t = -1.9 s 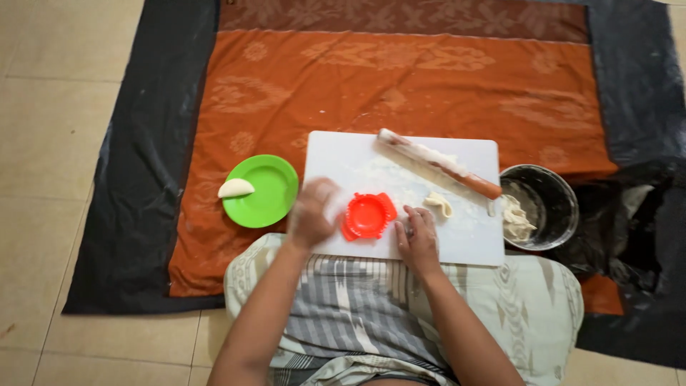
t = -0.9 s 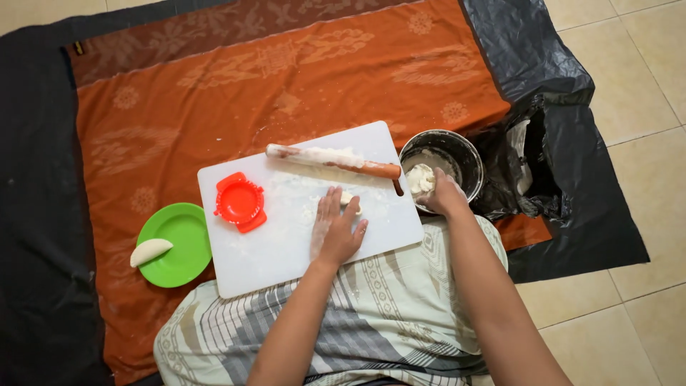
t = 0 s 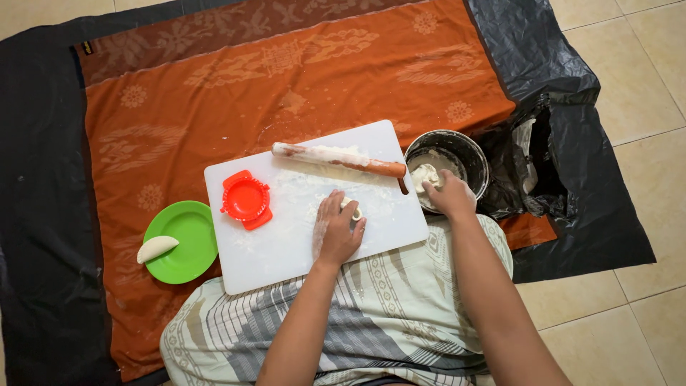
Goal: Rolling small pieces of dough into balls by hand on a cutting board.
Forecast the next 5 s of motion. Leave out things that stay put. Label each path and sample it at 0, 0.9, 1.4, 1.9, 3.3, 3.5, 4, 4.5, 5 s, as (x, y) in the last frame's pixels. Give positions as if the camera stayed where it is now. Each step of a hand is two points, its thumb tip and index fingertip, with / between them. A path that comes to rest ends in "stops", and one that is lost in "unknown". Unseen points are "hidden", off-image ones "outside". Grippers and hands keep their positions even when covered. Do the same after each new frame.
large lump of dough: (426, 180) (420, 174) (423, 185) (432, 179) (426, 195) (425, 196) (425, 195) (423, 193) (425, 182)
right hand: (424, 184)/(441, 173) (412, 183)/(425, 161) (418, 191)/(422, 179) (417, 188)/(440, 169) (406, 185)/(421, 190) (412, 179)/(420, 191) (412, 179)/(409, 192) (411, 180)/(407, 191) (424, 169)/(412, 178)

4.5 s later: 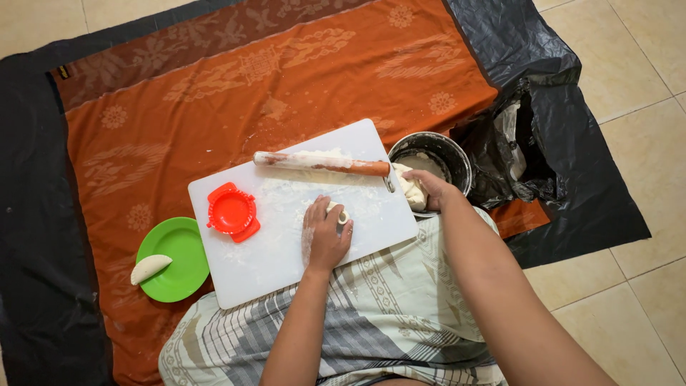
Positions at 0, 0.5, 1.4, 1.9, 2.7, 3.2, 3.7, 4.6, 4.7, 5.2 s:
large lump of dough: (411, 188) (411, 177) (422, 171) (415, 176) stops
right hand: (399, 175)/(396, 186) (411, 163)/(400, 173) (425, 179)/(432, 167) (408, 201)/(419, 159) (411, 183)/(421, 175) (416, 195)/(420, 164) (424, 184)/(428, 175) (415, 176)/(430, 163) (413, 177)/(431, 166) (434, 171)/(437, 164)

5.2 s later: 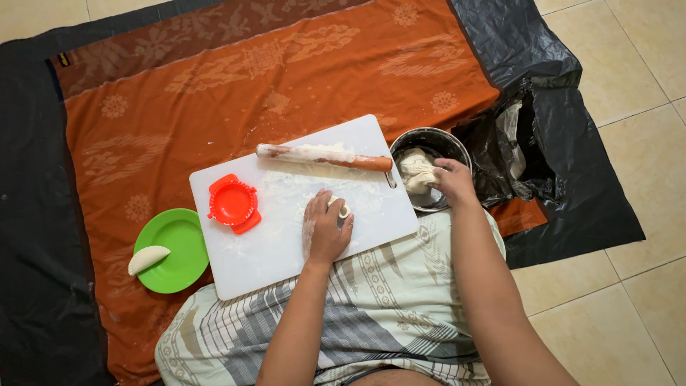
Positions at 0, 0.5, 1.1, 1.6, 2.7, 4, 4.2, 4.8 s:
right hand: (434, 169)/(437, 162) (432, 177)/(428, 170) (428, 172)/(431, 158) (425, 188)/(425, 168) (433, 160)/(446, 152) (437, 162)/(450, 149) (435, 159)/(452, 146) (430, 168)/(441, 151)

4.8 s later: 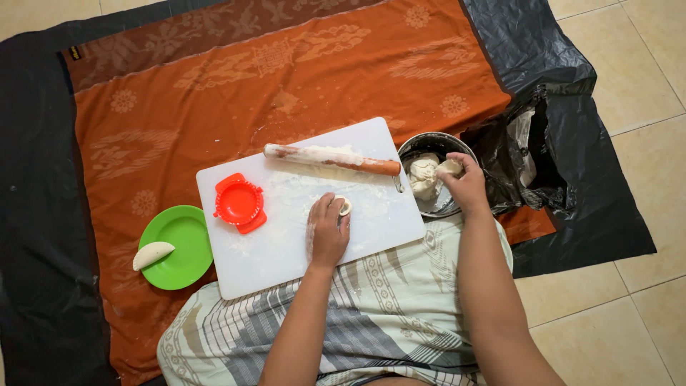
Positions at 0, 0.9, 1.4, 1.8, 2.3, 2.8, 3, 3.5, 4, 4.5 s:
small dough ball: (450, 167) (460, 163) (443, 169) (436, 173) (444, 167) (437, 165) (374, 195) (346, 201) (352, 222) (327, 220)
left hand: (347, 215)/(342, 201) (348, 215)/(343, 202) (336, 212)/(332, 197) (326, 214)/(329, 196) (330, 213)/(329, 198) (320, 221)/(318, 193) (315, 222)/(303, 195) (311, 215)/(301, 194) (309, 211)/(310, 193) (324, 221)/(322, 207)
right hand: (437, 172)/(450, 155) (453, 156)/(464, 149) (430, 171)/(446, 155) (430, 172)/(436, 165) (434, 164)/(437, 156) (433, 163)/(434, 154) (369, 199)/(370, 182) (345, 202)/(337, 194) (356, 188)/(341, 217) (356, 212)/(331, 200)

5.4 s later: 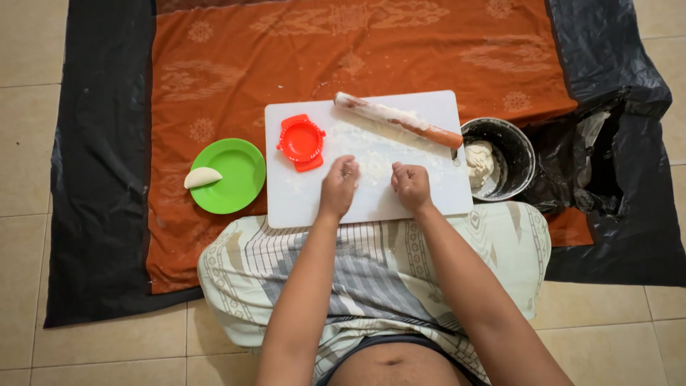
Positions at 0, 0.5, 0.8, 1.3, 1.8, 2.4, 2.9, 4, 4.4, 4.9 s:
small dough ball: (405, 180) (403, 185) (398, 184) (337, 180) (370, 185) (389, 192) (367, 176) (398, 187) (344, 178) (357, 191)
left hand: (355, 164)/(354, 160) (347, 174)/(349, 173) (349, 177)/(348, 175) (339, 166)/(347, 173) (369, 157)/(360, 159) (362, 177)/(362, 177) (361, 173)/(363, 163) (357, 169)/(363, 169) (346, 174)/(349, 169) (358, 179)/(363, 187)
right hand: (393, 161)/(395, 190) (389, 167)/(393, 193) (395, 171)/(386, 175) (375, 183)/(362, 176) (377, 175)/(364, 177) (373, 181)/(382, 199) (376, 180)/(370, 163) (387, 175)/(385, 184) (373, 170)/(354, 167) (377, 172)/(367, 171)

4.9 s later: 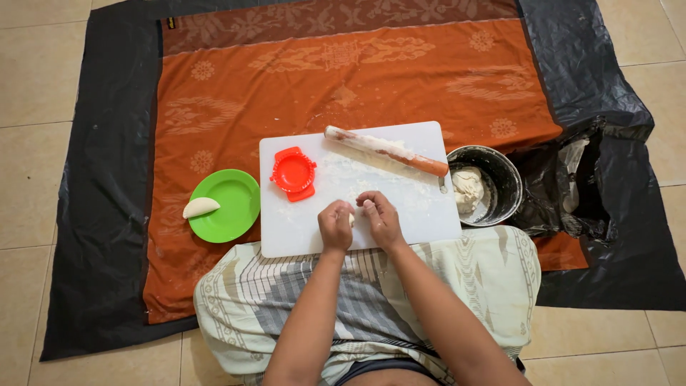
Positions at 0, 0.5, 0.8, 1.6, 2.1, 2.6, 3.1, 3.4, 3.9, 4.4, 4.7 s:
small dough ball: (348, 219) (384, 216) (367, 196) (363, 218) (378, 205) (348, 203) (377, 221) (377, 209) (345, 207) (379, 218) (381, 207)
left hand: (349, 207)/(355, 215) (351, 192)/(360, 191) (352, 201)/(355, 184) (356, 191)/(357, 189) (366, 200)/(370, 188) (349, 188)/(359, 202) (357, 194)/(359, 194) (362, 193)/(367, 182) (346, 190)/(354, 204) (367, 194)/(356, 198) (366, 197)/(370, 191)
right hand: (368, 199)/(359, 199) (374, 200)/(374, 225) (379, 199)/(377, 178) (366, 210)/(355, 206) (388, 198)/(379, 192) (389, 205)/(378, 188) (359, 210)/(370, 226) (385, 196)/(379, 194) (380, 206)/(369, 195) (361, 208)/(369, 221) (389, 198)/(384, 191)

